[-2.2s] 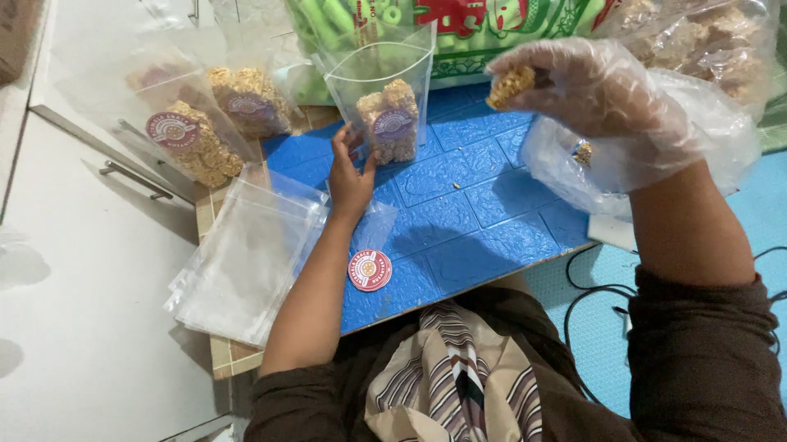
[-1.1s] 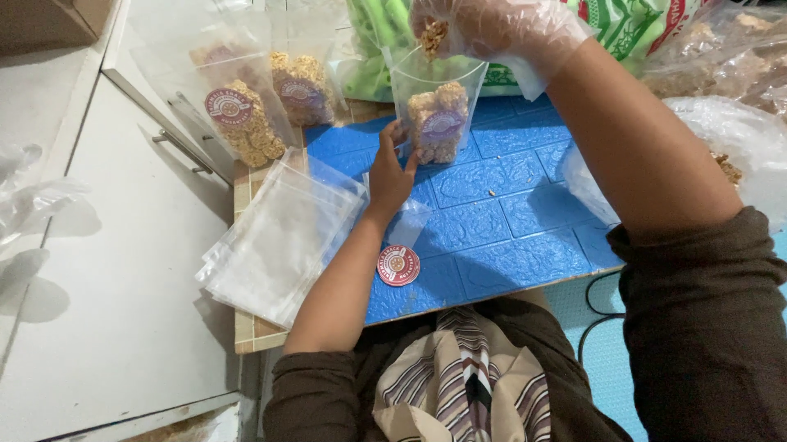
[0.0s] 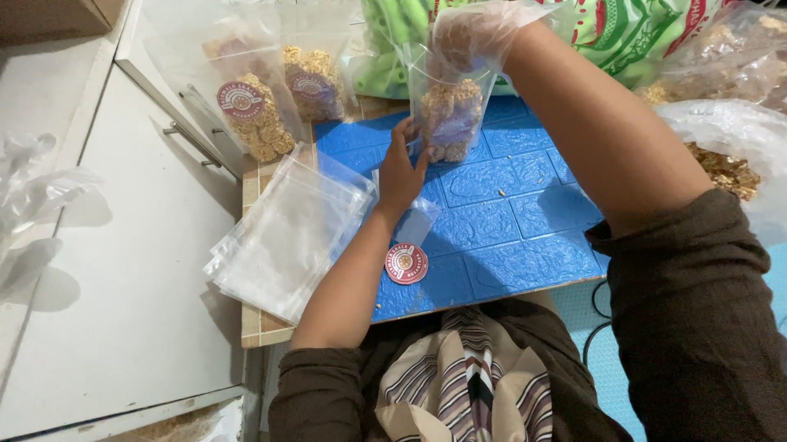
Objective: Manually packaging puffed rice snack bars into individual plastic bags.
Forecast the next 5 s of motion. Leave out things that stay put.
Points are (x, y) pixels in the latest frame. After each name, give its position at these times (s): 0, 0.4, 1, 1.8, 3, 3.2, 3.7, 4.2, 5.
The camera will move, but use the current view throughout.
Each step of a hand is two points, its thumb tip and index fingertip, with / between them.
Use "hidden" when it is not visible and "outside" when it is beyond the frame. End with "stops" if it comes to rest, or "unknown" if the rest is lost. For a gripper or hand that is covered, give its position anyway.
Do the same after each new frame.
puffed rice snack bar: (439, 93) (438, 93) (476, 89) stops
left hand: (431, 151)/(412, 120) (430, 153)/(411, 117) (433, 152)/(406, 113) (444, 119)/(390, 70) (440, 75)/(424, 55) (433, 71)/(423, 60) (415, 66)/(415, 62) stops
right hand: (446, 64)/(453, 57) (450, 58)/(449, 52) (451, 39)/(432, 31) (568, 36)/outside (479, 69)/(485, 48) (481, 69)/(486, 52) (490, 62)/(488, 51) (486, 55)/(495, 54) (497, 54)/(503, 51)

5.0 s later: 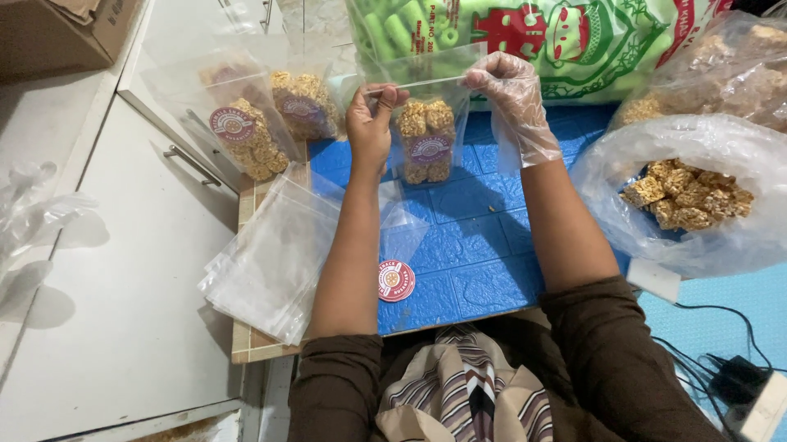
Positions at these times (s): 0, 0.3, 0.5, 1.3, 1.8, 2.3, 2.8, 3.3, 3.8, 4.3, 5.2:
clear zip pouch with purple label: (427, 122) (424, 121) (425, 121) (428, 124) (444, 131) stops
left hand: (394, 91)/(395, 89) (392, 90)/(392, 89) (397, 91)/(396, 88) (400, 93)/(401, 90) (433, 102)/(431, 95) (429, 101)/(428, 91) (435, 101)/(435, 95) (435, 100)/(435, 95) (423, 99)/(416, 98) (432, 102)/(422, 98) (429, 104)/(421, 101)
right hand: (469, 80)/(476, 77) (465, 76)/(471, 74) (450, 92)/(451, 80) (451, 87)/(456, 83) (474, 111)/(475, 81) (460, 104)/(467, 89) (460, 100)/(464, 98) (458, 105)/(461, 96) (458, 108)/(462, 97) (450, 107)/(461, 99) (442, 109)/(447, 103)

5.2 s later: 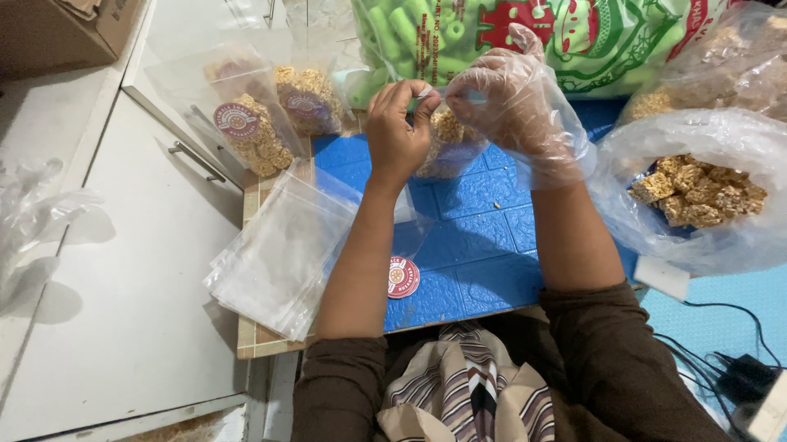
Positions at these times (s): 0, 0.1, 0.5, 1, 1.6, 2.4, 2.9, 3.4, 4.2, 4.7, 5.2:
clear zip pouch with purple label: (455, 128) (455, 127) (450, 125) (439, 123) (436, 122) stops
left hand: (437, 99)/(428, 96) (437, 98)/(428, 96) (424, 93)/(414, 97) (399, 90)/(391, 94) (389, 92)/(390, 93) (402, 135)/(398, 132) (403, 136)/(395, 141) (403, 159)/(399, 155) (403, 162)/(398, 154) (401, 154)/(402, 132) (395, 158)/(396, 129)
right hand: (450, 104)/(455, 98) (450, 104)/(454, 98) (469, 89)/(470, 88) (492, 86)/(493, 82) (482, 86)/(486, 77) (455, 124)/(465, 118) (449, 122)/(458, 120) (452, 159)/(457, 152) (450, 162)/(455, 154) (452, 152)/(457, 141) (452, 151)/(460, 143)

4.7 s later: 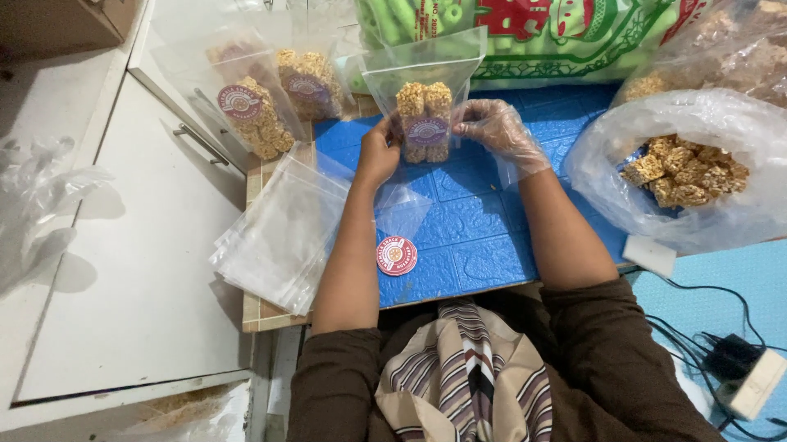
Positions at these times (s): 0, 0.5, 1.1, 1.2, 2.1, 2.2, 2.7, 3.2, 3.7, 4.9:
stack of empty clear pouches: (287, 232) (287, 232) (287, 232) (287, 232) (312, 236) (323, 240) (312, 244) stops
filled snack pouch with red label: (247, 104) (247, 104) (247, 104) (252, 97) (246, 97) (246, 97) (248, 99) (245, 101) (239, 137) (239, 158)
left hand: (398, 137)/(398, 115) (392, 140)/(393, 111) (232, 12)/outside (220, 37)/outside (314, 199)/(284, 191) (323, 207)/(292, 195) (266, 128)/(184, 102) (262, 123)/(202, 107) (258, 161)/(218, 137) (257, 199)/(210, 158)

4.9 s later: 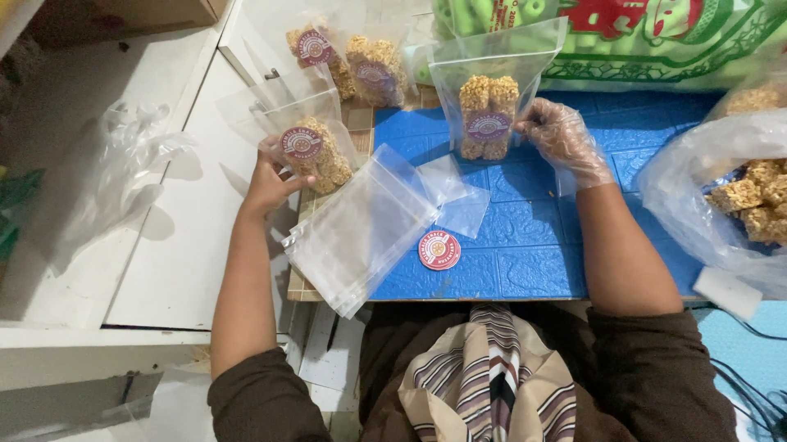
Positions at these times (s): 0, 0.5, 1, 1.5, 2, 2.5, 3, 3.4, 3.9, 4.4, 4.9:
filled snack pouch with red label: (304, 142) (297, 138) (297, 138) (297, 138) (297, 138) (297, 138) (297, 138) (302, 139) (300, 125) (295, 103) (299, 93)
left hand: (315, 181)/(280, 140) (270, 117)/(261, 93) (295, 92)/(272, 55) (320, 93)/(297, 58) (312, 85)/(296, 58) (294, 111)/(294, 95) (285, 186)/(284, 152) (315, 192)/(285, 147) (316, 164)/(284, 131) (312, 140)/(276, 116) (316, 128)/(280, 110)
right hand: (516, 128)/(520, 126) (513, 126)/(519, 124) (516, 123)/(520, 123) (507, 123)/(510, 124) (502, 118)/(508, 119) (513, 119)/(518, 118) (517, 122)/(521, 123) (512, 129)/(518, 130) stops

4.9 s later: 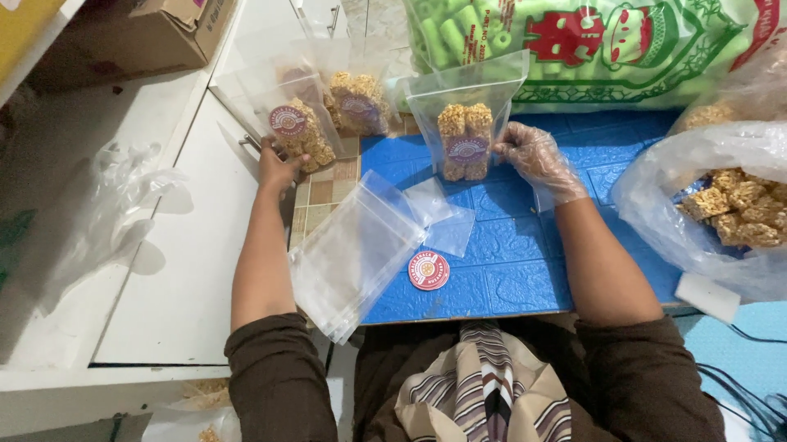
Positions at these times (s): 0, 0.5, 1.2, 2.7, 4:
filled snack pouch with red label: (293, 122) (293, 119) (293, 118) (309, 121) (297, 117)
filled snack pouch with purple label: (359, 99) (359, 99) (359, 99) (359, 99) (376, 104)
left hand: (309, 154)/(275, 139) (305, 150)/(275, 135) (307, 152)/(274, 132) (286, 91)/(263, 35) (348, 40)/(351, 37)
right hand: (494, 148)/(497, 148) (491, 149)/(494, 151) (489, 152)/(492, 154) (497, 157)/(496, 153) (510, 143)/(515, 143)

